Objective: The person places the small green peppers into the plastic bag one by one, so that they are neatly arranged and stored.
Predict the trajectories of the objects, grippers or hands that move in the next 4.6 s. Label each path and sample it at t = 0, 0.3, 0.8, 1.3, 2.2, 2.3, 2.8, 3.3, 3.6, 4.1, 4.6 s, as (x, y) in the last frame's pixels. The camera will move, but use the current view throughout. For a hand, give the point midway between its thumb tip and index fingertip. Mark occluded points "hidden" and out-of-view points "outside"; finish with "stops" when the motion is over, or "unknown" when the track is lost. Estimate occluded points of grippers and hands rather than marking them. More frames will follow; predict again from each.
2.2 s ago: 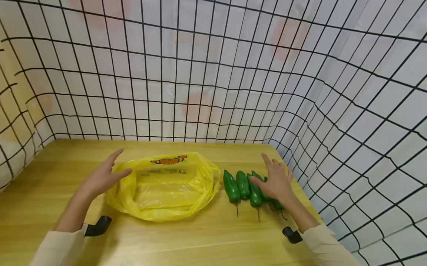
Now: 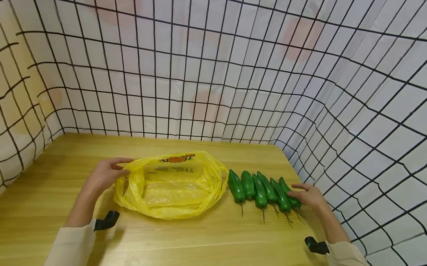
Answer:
small green pepper: (290, 194) (290, 194) (290, 193) (292, 187) (255, 169) (254, 169) (248, 168) (242, 162) (236, 161) (218, 162) (202, 164)
right hand: (293, 187) (292, 188) (291, 189) (293, 183) (257, 166) (255, 167) (250, 165) (245, 160) (238, 160) (219, 160) (203, 162)

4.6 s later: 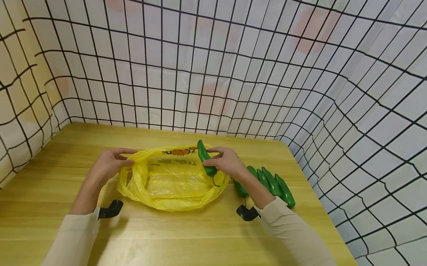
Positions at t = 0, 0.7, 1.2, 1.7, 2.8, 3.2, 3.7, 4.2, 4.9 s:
small green pepper: (207, 159) (189, 164) (175, 170) (163, 171) (159, 176) stops
right hand: (208, 157) (190, 162) (177, 169) (165, 169) (160, 172) (160, 171) (161, 168) (174, 164) (204, 158)

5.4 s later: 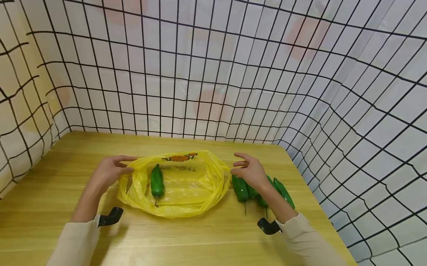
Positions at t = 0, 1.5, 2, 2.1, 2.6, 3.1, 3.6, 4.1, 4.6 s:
small green pepper: (284, 194) (284, 194) (284, 194) (284, 194) (286, 196) (287, 190) (279, 180) (266, 175) (253, 174)
right hand: (235, 161) (286, 178) (287, 184) (287, 185) (287, 186) (289, 180) (281, 172) (268, 167) (256, 167)

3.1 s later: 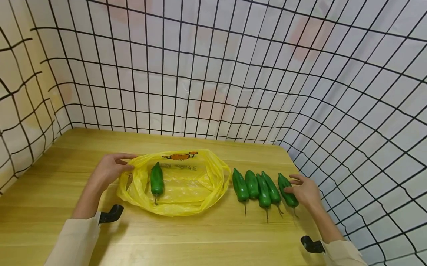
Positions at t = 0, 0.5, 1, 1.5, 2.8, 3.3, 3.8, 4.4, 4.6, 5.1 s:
small green pepper: (288, 191) (280, 181) (267, 176) (254, 174) (223, 171) (216, 173) (212, 173) (215, 173) (214, 173) (201, 171)
right hand: (289, 181) (281, 173) (268, 168) (257, 167) (226, 165) (218, 166) (214, 166) (217, 166) (217, 167) (203, 165)

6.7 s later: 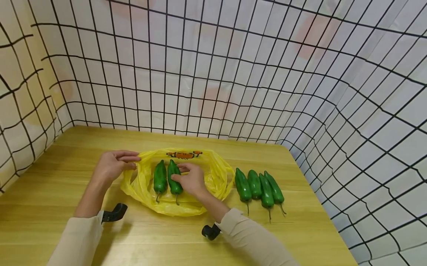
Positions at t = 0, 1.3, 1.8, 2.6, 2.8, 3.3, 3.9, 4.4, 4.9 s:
right hand: (177, 171) (178, 177) (202, 164) (238, 167) (248, 168) (270, 169) (278, 179) stops

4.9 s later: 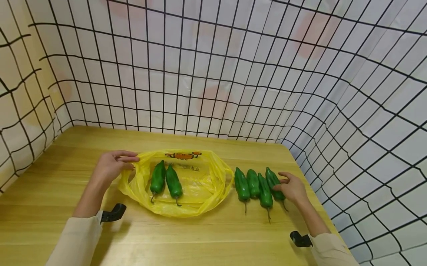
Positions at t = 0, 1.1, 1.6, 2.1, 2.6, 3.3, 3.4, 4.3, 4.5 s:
small green pepper: (275, 185) (255, 166) (239, 163) (233, 161) (220, 164) (195, 166) (193, 167) (189, 178) (188, 179)
right hand: (278, 179) (258, 161) (243, 160) (236, 158) (222, 161) (198, 161) (196, 163) (191, 173) (190, 174)

